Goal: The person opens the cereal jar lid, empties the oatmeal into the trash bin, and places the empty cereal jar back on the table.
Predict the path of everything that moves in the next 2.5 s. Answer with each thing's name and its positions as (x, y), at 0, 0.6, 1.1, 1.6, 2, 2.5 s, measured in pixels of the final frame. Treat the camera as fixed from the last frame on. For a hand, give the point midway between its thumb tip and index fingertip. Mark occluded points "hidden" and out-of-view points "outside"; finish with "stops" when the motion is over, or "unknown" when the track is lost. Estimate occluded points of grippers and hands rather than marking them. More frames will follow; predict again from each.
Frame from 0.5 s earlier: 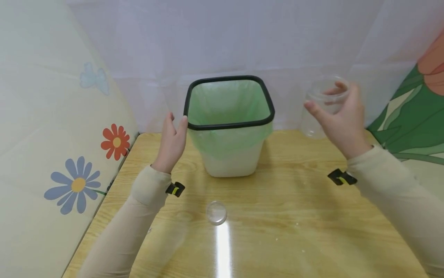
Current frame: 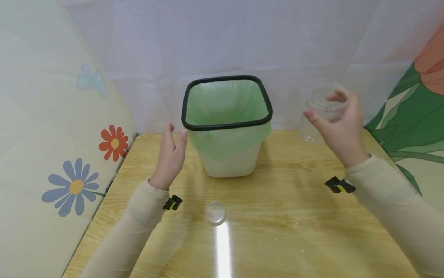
clear plastic jar: (322, 114) (321, 123) (317, 133) (313, 141) (310, 148) (304, 158)
right hand: (330, 98) (328, 110) (321, 123) (318, 132) (314, 139) (306, 152)

